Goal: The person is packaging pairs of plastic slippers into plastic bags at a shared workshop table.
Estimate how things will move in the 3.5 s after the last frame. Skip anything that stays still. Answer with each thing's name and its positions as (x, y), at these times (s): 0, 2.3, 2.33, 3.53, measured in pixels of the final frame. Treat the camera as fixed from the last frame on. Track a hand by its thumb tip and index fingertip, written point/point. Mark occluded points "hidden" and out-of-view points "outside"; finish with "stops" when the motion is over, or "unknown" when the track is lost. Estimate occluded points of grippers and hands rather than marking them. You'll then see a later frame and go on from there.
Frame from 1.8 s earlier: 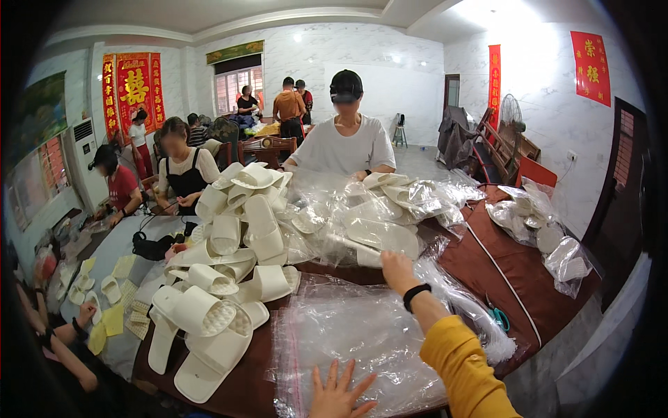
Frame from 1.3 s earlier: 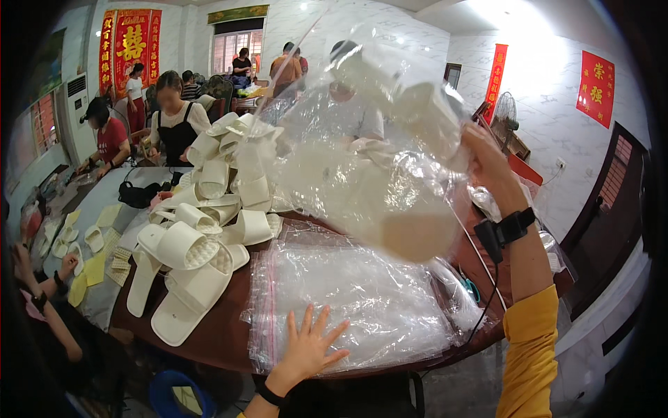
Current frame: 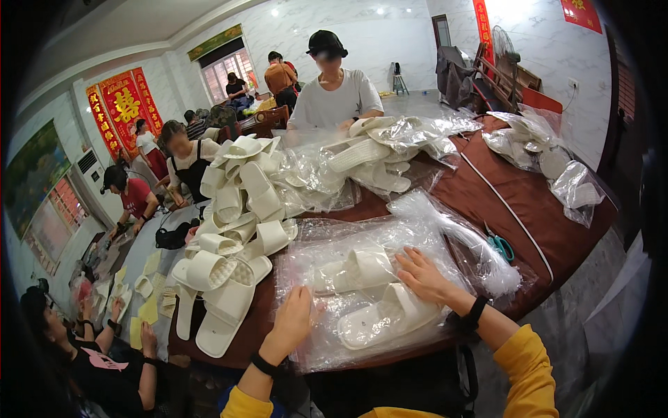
pair of white slippers: (373, 296) (357, 299) stops
left hand: (318, 309)/(311, 294) (361, 339)/(357, 324) (361, 338)/(357, 322) (397, 348)/(393, 323)
right hand: (401, 274)/(399, 256) (393, 284)/(399, 257) (399, 281)/(402, 257) (565, 285)/(563, 284)

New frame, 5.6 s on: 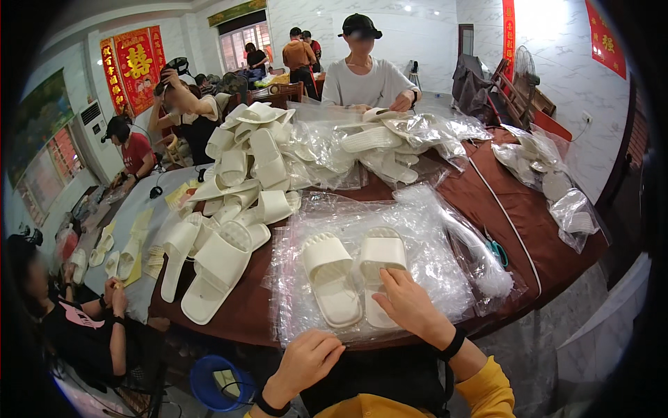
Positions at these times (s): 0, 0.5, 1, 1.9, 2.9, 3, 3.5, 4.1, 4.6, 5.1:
pair of white slippers: (355, 277) (356, 272) (358, 274) (362, 280) (357, 285) (360, 287) stops
thin plastic loop fastener: (350, 336) (351, 291) (378, 237) (316, 257) (337, 230) (341, 231) (347, 229) (349, 235) (349, 239) (348, 240)
left hand: (343, 349)/(339, 345) (348, 303)/(341, 303) (347, 293)/(342, 290) (355, 302)/(344, 276) (339, 233)/(341, 226) (341, 229)/(342, 228) (343, 234)/(345, 235) (346, 235)/(348, 236) (348, 239)/(350, 242) (346, 240)/(348, 242)
right hand: (375, 296)/(384, 271) (385, 295)/(387, 271) (391, 231)/(392, 233) (310, 247)/(307, 247) (351, 233)/(340, 224) (352, 236)/(343, 227) (356, 232)/(354, 225) (354, 232)/(352, 228) (352, 236)/(354, 233) (350, 237)/(353, 235)

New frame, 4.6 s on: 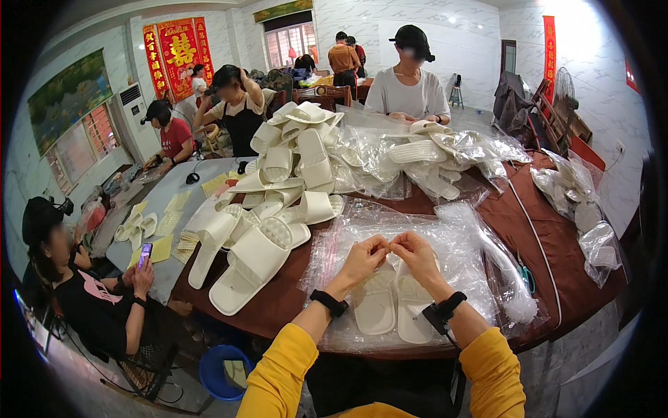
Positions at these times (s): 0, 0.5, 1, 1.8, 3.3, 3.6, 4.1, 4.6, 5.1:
pair of white slippers: (395, 301) (395, 302) (397, 297) (282, 220) (249, 232) stops
pair of white slippers: hidden hidden hidden hidden (370, 164) (395, 152) (388, 229) (379, 242) (386, 246)
clear plastic zip bag: hidden hidden hidden hidden (370, 162) (390, 151) (368, 251) (357, 260) (363, 262)
bagged pair of white slippers: hidden hidden hidden hidden hidden (364, 174) (388, 223) stops
thin plastic loop fastener: (388, 249) (387, 250) (386, 256) (242, 182) hidden hidden hidden hidden hidden
left hand: (388, 249)/(389, 252) (386, 249)/(387, 251) (386, 244)/(385, 247) (236, 165)/(243, 165) (374, 329)/(389, 299) (373, 327)/(388, 297) (381, 310)/(392, 280) (365, 298)/(376, 277) (281, 286)/(287, 284)
right hand: (392, 246)/(394, 244) (390, 247)/(393, 245) (407, 243)/(409, 237) (433, 284)/(431, 262) (388, 215)/(387, 207) (397, 172)/(395, 178) (417, 305)/(401, 304) (406, 236)/(416, 213) (430, 225)/(435, 221)

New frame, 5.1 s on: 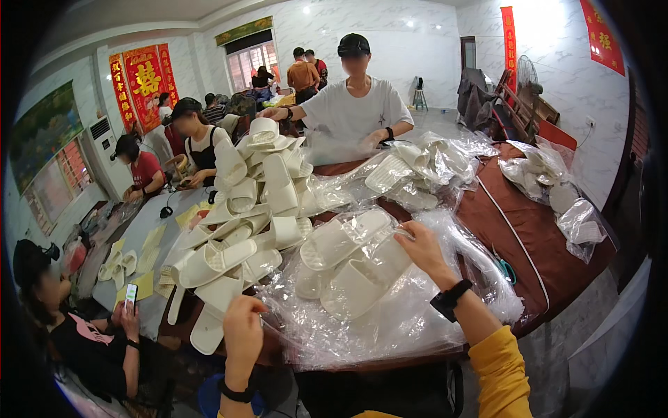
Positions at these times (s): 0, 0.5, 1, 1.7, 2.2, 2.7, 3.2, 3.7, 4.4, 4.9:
pair of white slippers: (355, 261) (363, 290) (367, 294) (374, 297) (371, 295) (375, 293) (343, 302) (286, 316) (182, 287) (361, 307)
clear plastic zip bag: (334, 280) (355, 294) (357, 299) (362, 301) (356, 303) (359, 303) (355, 307) (347, 319) (356, 314) (354, 316)
left hand: (256, 313)/(262, 310) (295, 294)/(293, 281) (295, 288)/(301, 283) (271, 269)/(290, 251) (289, 290)/(291, 269) (339, 293)/(334, 271) (296, 287)/(299, 289) (237, 295)/(242, 303) (141, 284)/(144, 272) (347, 248)/(345, 250)
right hand: (396, 235)/(401, 230) (415, 266)/(417, 247) (423, 280)/(421, 254) (430, 288)/(426, 263) (431, 286)/(424, 262) (431, 295)/(418, 262) (428, 293)/(422, 265) (396, 291)/(390, 267) (403, 304)/(404, 280) (406, 310)/(406, 283)

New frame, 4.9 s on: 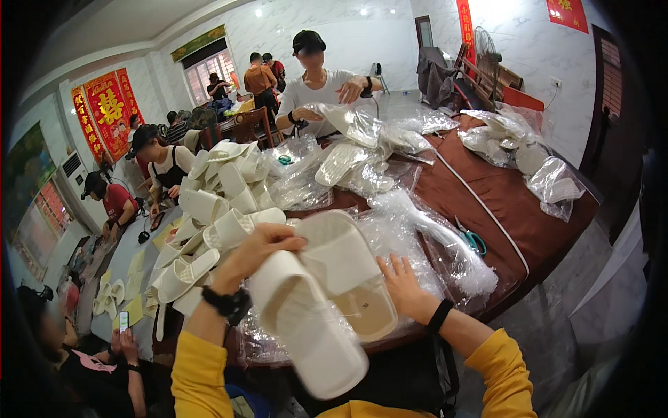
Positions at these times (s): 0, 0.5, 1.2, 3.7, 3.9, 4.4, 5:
pair of white slippers: (326, 298) (351, 289) (342, 293) (341, 297) (341, 298) (347, 295) (345, 303)
thin plastic loop fastener: hidden hidden (494, 268) (331, 320) (336, 305) (357, 244) (308, 286)
left hand: (295, 242)/(295, 245) (353, 324)/(353, 293) (363, 350)/(357, 319) (334, 336)/(327, 338) (337, 322)/(330, 326) (341, 315)/(334, 315) (351, 316)/(329, 292)
right hand: (377, 295)/(371, 268) (391, 287)/(384, 268) (499, 271)/(498, 266) (358, 313)/(357, 286) (377, 294)/(372, 283) (368, 234)/(370, 235) (304, 283)/(290, 275)

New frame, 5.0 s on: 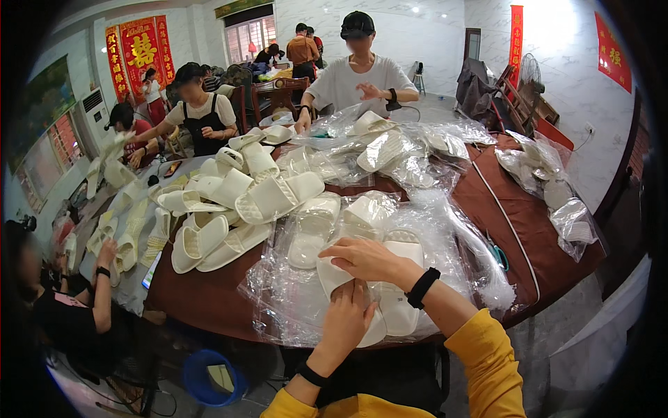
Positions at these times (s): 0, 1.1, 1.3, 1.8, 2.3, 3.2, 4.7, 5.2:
pair of white slippers: (374, 291) (372, 303) (378, 303) (378, 299) (378, 299) (379, 302) (198, 222) (196, 237)
thin plastic loop fastener: (339, 266) (353, 247) (362, 239) (362, 242) (363, 243) (362, 249) hidden hidden
left hand: (374, 306)/(360, 277) (353, 247)/(355, 234) (353, 241)/(356, 241) (355, 247)/(361, 245) (356, 250)/(361, 248) (355, 251)/(359, 252) (213, 226)/(198, 209) (324, 308)/(333, 276)
right hand: (337, 262)/(322, 251) (360, 255)/(354, 244) (373, 247)/(371, 227) (370, 244)/(367, 233) (371, 240)/(368, 236) (365, 248)/(366, 244) (398, 260)/(400, 242) (381, 198)/(383, 181)

